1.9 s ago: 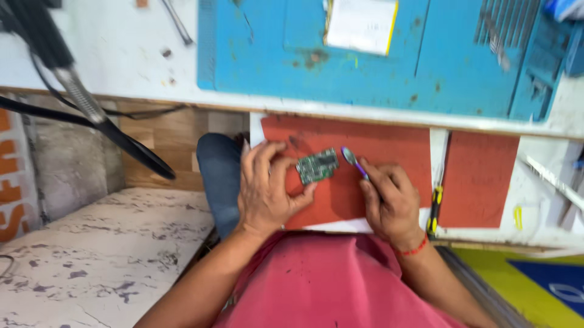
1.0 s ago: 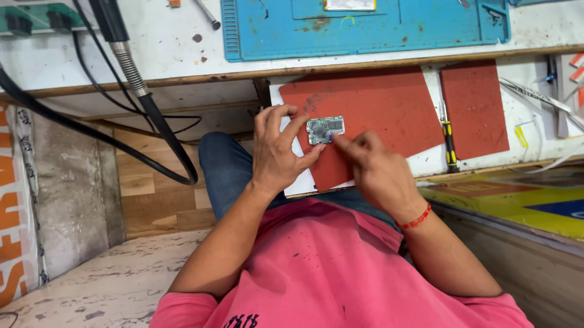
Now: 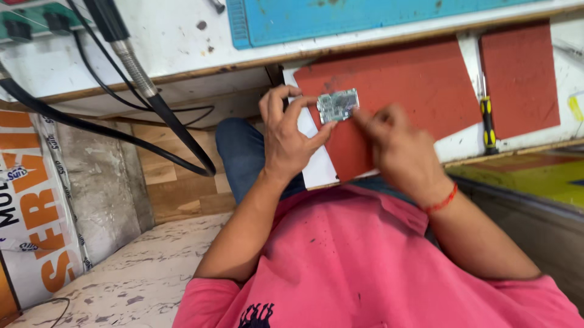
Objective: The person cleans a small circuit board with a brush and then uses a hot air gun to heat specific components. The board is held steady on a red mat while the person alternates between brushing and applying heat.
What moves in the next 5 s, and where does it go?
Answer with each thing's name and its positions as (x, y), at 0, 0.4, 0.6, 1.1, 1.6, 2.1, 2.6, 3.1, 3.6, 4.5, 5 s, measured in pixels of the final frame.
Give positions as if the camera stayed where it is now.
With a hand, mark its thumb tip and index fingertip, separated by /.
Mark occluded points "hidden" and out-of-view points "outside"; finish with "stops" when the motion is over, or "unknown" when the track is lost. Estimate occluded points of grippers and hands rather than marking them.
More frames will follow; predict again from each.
purple and teal toothbrush: (351, 112) (335, 121) (358, 97) (355, 107) (340, 117) (341, 110) (337, 122) (336, 116) (350, 113) (354, 105) (343, 81)
left hand: (330, 127)/(313, 105) (328, 130)/(316, 101) (328, 128)/(316, 101) (328, 129)/(315, 103) (329, 126)/(318, 97) (327, 124)/(314, 93) (326, 131)/(317, 95) (326, 129)/(314, 94) (326, 129)/(314, 98) (322, 129)/(308, 101) (317, 125)/(305, 98)
right hand: (378, 133)/(356, 106) (366, 139)/(344, 114) (376, 125)/(362, 98) (372, 145)/(353, 116) (365, 140)/(349, 112) (373, 133)/(351, 104) (375, 142)/(348, 111) (364, 136)/(343, 108) (370, 140)/(356, 111) (374, 140)/(354, 107) (371, 111)/(349, 82)

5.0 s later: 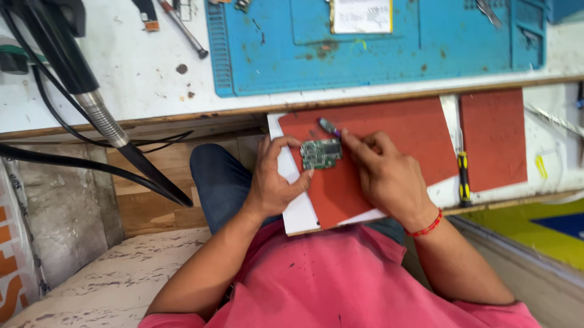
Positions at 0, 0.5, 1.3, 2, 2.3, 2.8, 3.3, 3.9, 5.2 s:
small green circuit board: (321, 153) (316, 146) (318, 184) (325, 185) (325, 185) (321, 182) (315, 174) (325, 183) (335, 184)
purple and teal toothbrush: (338, 133) (354, 143) (331, 203) (328, 192) (353, 175) (392, 159) (390, 148) (379, 158) (346, 172)
left hand: (308, 171)/(297, 144) (308, 170)/(292, 141) (320, 206)/(298, 192) (322, 204)/(302, 190) (321, 206)/(304, 189) (321, 202)/(302, 185) (318, 194)/(295, 180) (325, 203)/(305, 191) (335, 204)/(314, 191)
right hand: (363, 164)/(343, 136) (370, 160)/(358, 144) (367, 218)/(342, 198) (361, 203)/(333, 184) (377, 194)/(349, 169) (394, 165)/(388, 151) (392, 153)/(389, 143) (398, 174)/(387, 152) (369, 195)/(350, 179)

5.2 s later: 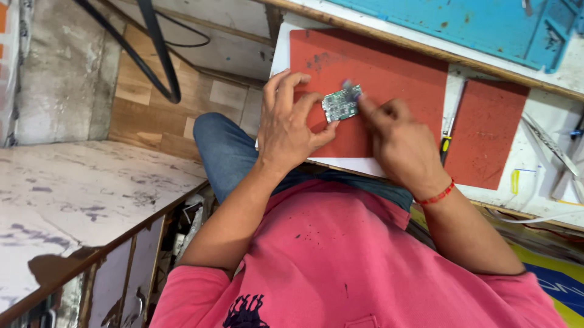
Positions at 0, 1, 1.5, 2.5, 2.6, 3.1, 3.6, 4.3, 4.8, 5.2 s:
small green circuit board: (341, 104) (351, 117) (351, 118) (348, 116) (344, 116) (344, 116) (343, 115) (345, 113) (345, 115) (346, 118)
purple and teal toothbrush: (357, 97) (350, 129) (344, 132) (348, 128) (369, 106) (370, 106) (364, 107) (354, 114) (357, 106) (351, 138)
left hand: (333, 128)/(319, 104) (339, 137)/(328, 111) (337, 138)/(324, 111) stops
right hand: (370, 128)/(358, 105) (377, 150)/(355, 122) (369, 151)/(348, 124) (368, 153)/(353, 125) (380, 138)/(373, 110) (382, 136)/(371, 109) (382, 138)/(370, 110) (375, 145)/(358, 116) (377, 138)/(365, 111) (368, 155)/(351, 121)

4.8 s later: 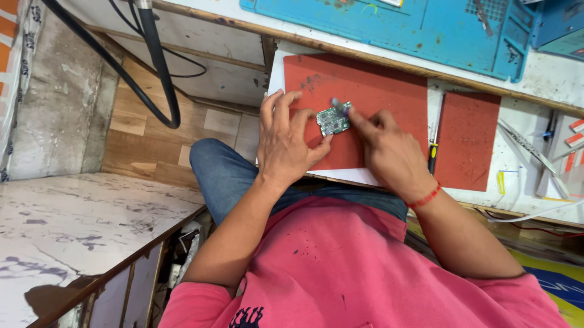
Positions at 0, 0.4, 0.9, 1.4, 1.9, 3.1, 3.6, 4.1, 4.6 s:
purple and teal toothbrush: (345, 111) (341, 140) (328, 112) (347, 106) (344, 111) stops
right hand: (366, 140)/(352, 116) (358, 156)/(341, 125) (355, 153)/(338, 120) (369, 144)/(355, 115) (367, 141)/(351, 113) (369, 146)/(351, 113) (368, 141)/(352, 112) (366, 144)/(350, 114) (364, 146)/(348, 117)

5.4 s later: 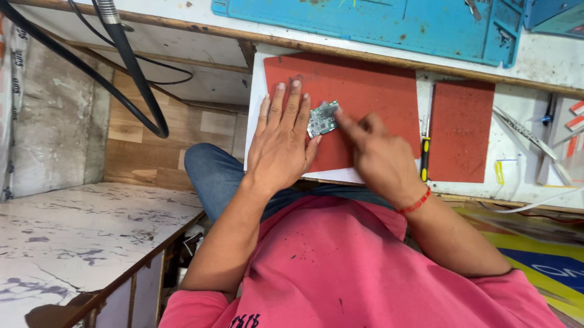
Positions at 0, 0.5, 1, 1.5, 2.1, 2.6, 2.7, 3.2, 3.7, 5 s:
small green circuit board: (323, 118) (323, 119) (318, 119) (319, 117) (326, 121) (322, 117) (321, 117) (321, 119) (321, 117) (338, 200)
purple and teal toothbrush: (333, 112) (326, 112) (335, 105) (337, 105) (322, 136) (317, 130) (331, 112) (322, 109) (337, 103) (373, 106)
black hot air gun: (105, 7) (105, 7) (105, 7) (105, 7) (105, 7) hidden hidden hidden hidden (287, 141)
left hand: (318, 140)/(306, 95) (316, 139)/(300, 105) (318, 141)/(300, 114) (317, 141)/(301, 114) (316, 140)/(303, 112) (316, 136)/(302, 110) (315, 136)/(300, 110) (316, 139)/(301, 112) (316, 139)/(302, 113) (291, 107)/(251, 93)
right hand: (356, 144)/(338, 116) (351, 140)/(333, 114) (356, 135)/(341, 108) (362, 139)/(343, 109) (354, 154)/(327, 126) (353, 146)/(323, 121) (358, 137)/(334, 110) (351, 137)/(330, 111) (366, 133)/(345, 104) (420, 175)/(480, 138)

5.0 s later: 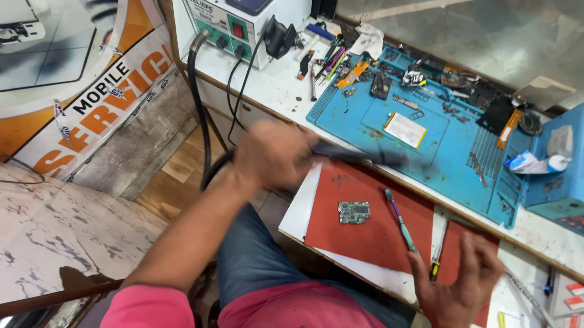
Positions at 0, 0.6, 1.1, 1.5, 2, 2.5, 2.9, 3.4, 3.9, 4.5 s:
small green circuit board: (353, 212) (353, 212) (332, 207) (339, 197) (343, 189) (353, 192) (345, 188) (340, 176) stops
black hot air gun: (333, 151) (300, 221) (276, 198) (278, 196) (277, 186) (279, 192) (279, 193) (273, 191) (282, 195) (280, 191)
left hand: (331, 157)/(309, 142) (328, 217)/(332, 203) (298, 185)/(300, 184) (301, 188)/(301, 183) (303, 182)/(302, 175) (306, 191)/(304, 180) (303, 187)/(299, 177) (299, 182)/(294, 172) (310, 191)/(302, 178) (307, 188)/(301, 176)
right hand: (409, 245)/(457, 227) (319, 234)/(326, 205) (351, 210)/(342, 183) (356, 202)/(352, 184) (356, 200)/(351, 182) (360, 199)/(354, 179) (355, 197)/(354, 177) stops

